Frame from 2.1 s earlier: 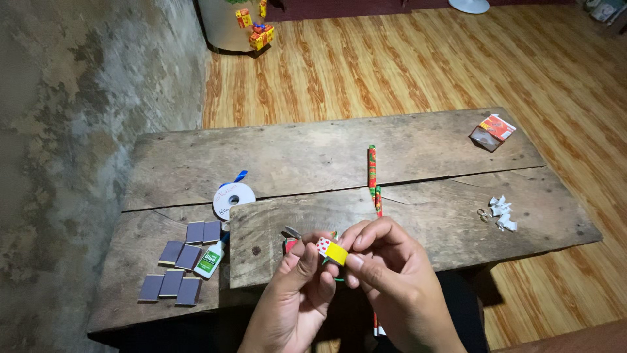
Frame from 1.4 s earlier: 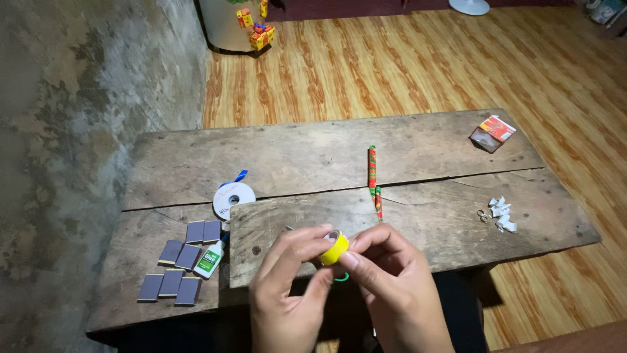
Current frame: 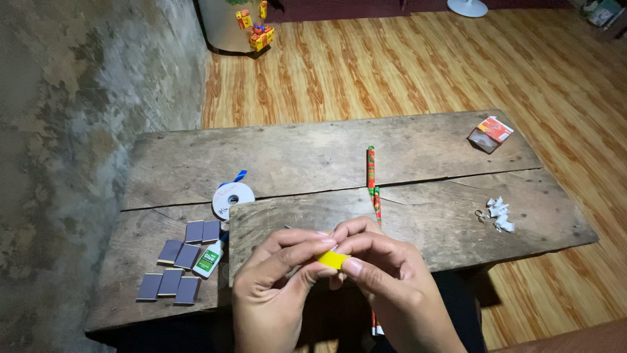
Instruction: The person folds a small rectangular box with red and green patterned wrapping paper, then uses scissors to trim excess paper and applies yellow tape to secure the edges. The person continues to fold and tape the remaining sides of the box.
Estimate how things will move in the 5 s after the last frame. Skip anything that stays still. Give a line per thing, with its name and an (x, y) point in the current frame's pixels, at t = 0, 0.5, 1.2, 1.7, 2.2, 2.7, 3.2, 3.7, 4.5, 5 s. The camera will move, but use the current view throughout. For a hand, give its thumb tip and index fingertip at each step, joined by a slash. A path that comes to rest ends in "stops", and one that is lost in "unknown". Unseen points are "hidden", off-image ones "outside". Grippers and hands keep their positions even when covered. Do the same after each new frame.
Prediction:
left hand: (329, 263)/(329, 243) (315, 251)/(324, 240) (328, 262)/(327, 247) (326, 264)/(329, 252) (321, 260)/(325, 251) (314, 250)/(321, 236) (334, 274)/(323, 256) (320, 258)/(322, 240) (316, 257)/(323, 247) (312, 248)/(327, 246)
right hand: (350, 264)/(334, 263) (342, 264)/(327, 261) (351, 269)/(346, 272) (346, 261)/(346, 267) (347, 262)/(341, 272) (340, 266)/(330, 268) (359, 244)/(342, 258) (346, 257)/(332, 253) (344, 271)/(336, 270) (335, 268)/(325, 271)

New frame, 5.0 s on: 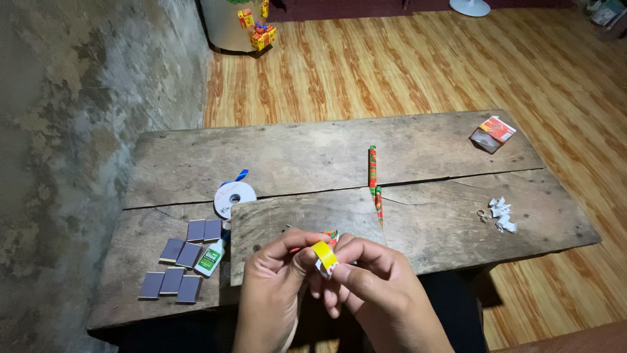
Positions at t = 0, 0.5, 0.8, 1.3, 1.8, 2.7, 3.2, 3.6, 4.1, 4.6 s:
yellow tape roll: (324, 259) (325, 259) (326, 257) (324, 256) (324, 254) (329, 254) (332, 265) (331, 268) (335, 270) (329, 268)
small white label with red dots: (331, 268) (331, 269) (332, 263) (327, 246) (326, 245) hidden hidden hidden hidden hidden
left hand: (313, 248)/(327, 245) (310, 248)/(328, 245) (308, 245)/(327, 243) (313, 246)/(324, 247) (313, 246)/(319, 247) (325, 256)/(328, 234) (329, 270)/(332, 251) (324, 270)/(331, 254) stops
right hand: (335, 267)/(325, 271) (339, 270)/(326, 272) (340, 269)/(323, 265) (344, 260)/(325, 263) (339, 269)/(327, 266) (345, 256)/(340, 252) (345, 267)/(344, 268) (343, 270)/(343, 274) (353, 271)/(345, 272) (339, 277)/(337, 273)

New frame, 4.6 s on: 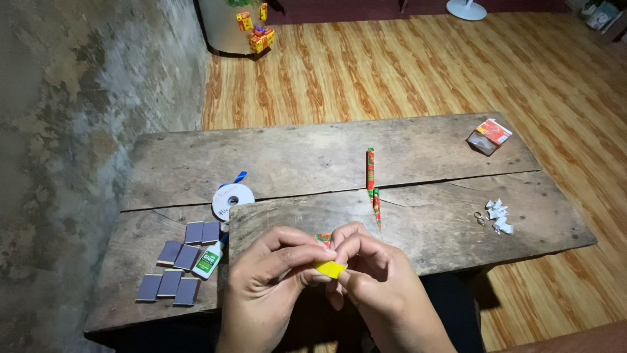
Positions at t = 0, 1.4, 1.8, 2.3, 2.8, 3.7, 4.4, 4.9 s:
yellow tape roll: (330, 269) (328, 264) (317, 262) (321, 266) (320, 259) (319, 270) (331, 287) (313, 275)
small white label with red dots: hidden (340, 269) (323, 270) hidden hidden hidden hidden hidden
left hand: (323, 270)/(329, 256) (318, 262)/(323, 248) (311, 254)/(322, 236) (319, 254)/(328, 242) (312, 248)/(325, 241) (315, 260)/(319, 257) (333, 271)/(340, 259) (316, 266)/(318, 237)
right hand: (340, 279)/(338, 275) (346, 274)/(332, 265) (336, 273)/(323, 255) (344, 262)/(343, 258) (347, 253)/(341, 250) (349, 259)/(363, 246) (345, 243)/(352, 233) (337, 261)/(335, 245)

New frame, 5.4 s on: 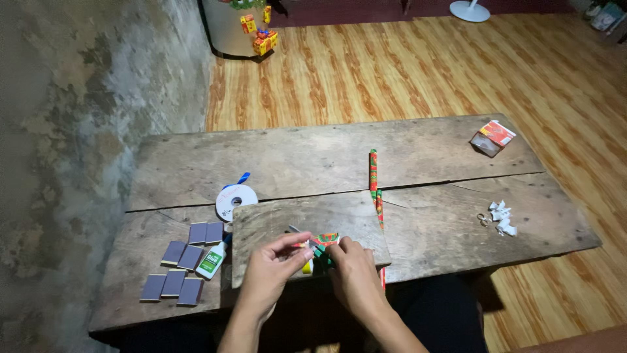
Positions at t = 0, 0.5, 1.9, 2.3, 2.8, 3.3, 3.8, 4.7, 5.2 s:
green-handled scissors: (319, 250) (322, 251) (352, 251) (360, 250) (342, 220) stops
small white label with red dots: hidden hidden hidden hidden hidden hidden (326, 240) (378, 248) (377, 247)
left hand: (310, 255)/(311, 236) (315, 257)/(316, 239) (318, 260)/(319, 240) (317, 259)/(318, 238) (316, 259)/(316, 237) (314, 261)/(314, 234) (315, 262)/(310, 229) (315, 262)/(305, 223) (314, 265)/(304, 222)
right hand: (332, 272)/(326, 251) (338, 269)/(325, 248) (368, 265)/(353, 251) (378, 260)/(367, 252) (355, 224)/(352, 222) (313, 240)/(317, 243) (328, 242)/(337, 247) (386, 243)/(386, 246) (348, 239)/(346, 234)

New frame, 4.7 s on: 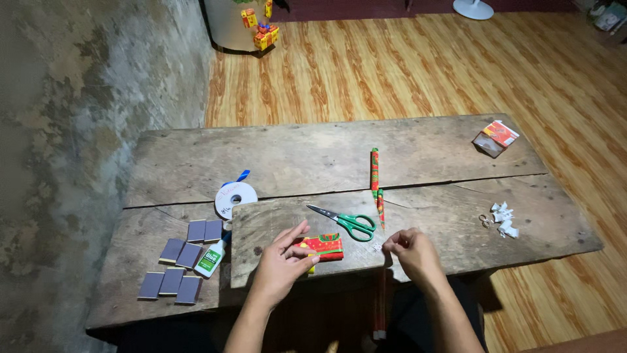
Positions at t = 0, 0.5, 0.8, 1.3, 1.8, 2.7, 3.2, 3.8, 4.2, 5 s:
yellow tape roll: (312, 268) (312, 267) (312, 264) (312, 261) (315, 257) (313, 260) (319, 264) (321, 244) (323, 241) (321, 250)
left hand: (316, 261)/(306, 221) (315, 264)/(305, 220) (316, 265)/(303, 220) (316, 261)/(300, 217) (312, 249)/(294, 213) (308, 249)/(275, 212) (309, 248)/(275, 211) (307, 245)/(314, 237) (316, 250)/(319, 234) (316, 250)/(318, 241)
right hand: (387, 243)/(387, 245) (350, 238)/(347, 233) (318, 252)/(318, 247) (320, 253)/(322, 249) (311, 264)/(320, 250) (311, 270)/(320, 256) (316, 273)/(323, 259) (326, 254)/(331, 238) (328, 251)/(333, 239) (326, 253)/(317, 245)

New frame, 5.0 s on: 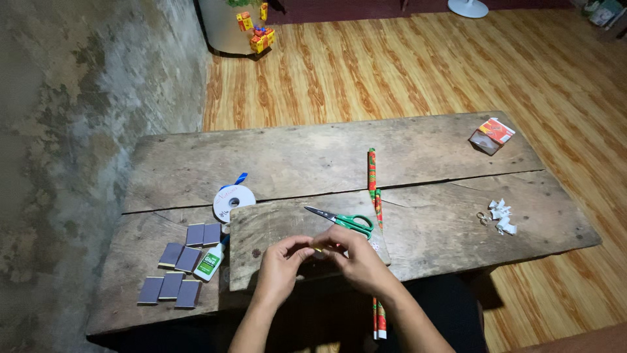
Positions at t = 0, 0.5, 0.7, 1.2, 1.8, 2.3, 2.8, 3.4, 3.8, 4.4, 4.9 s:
yellow tape roll: (318, 251) (320, 254) (319, 255) (315, 254) (312, 251) (317, 255) (322, 270) (311, 270) stops
small box in red and green wrapping paper: (317, 246) (317, 246) (317, 246) (317, 246) (317, 246) hidden hidden hidden hidden hidden (304, 245)
right hand: (323, 254)/(314, 245) (319, 252)/(319, 247) (321, 248)/(321, 247) (327, 250)/(325, 247) (321, 254)/(321, 244) (327, 248)/(329, 242) (318, 253)/(321, 246) stops

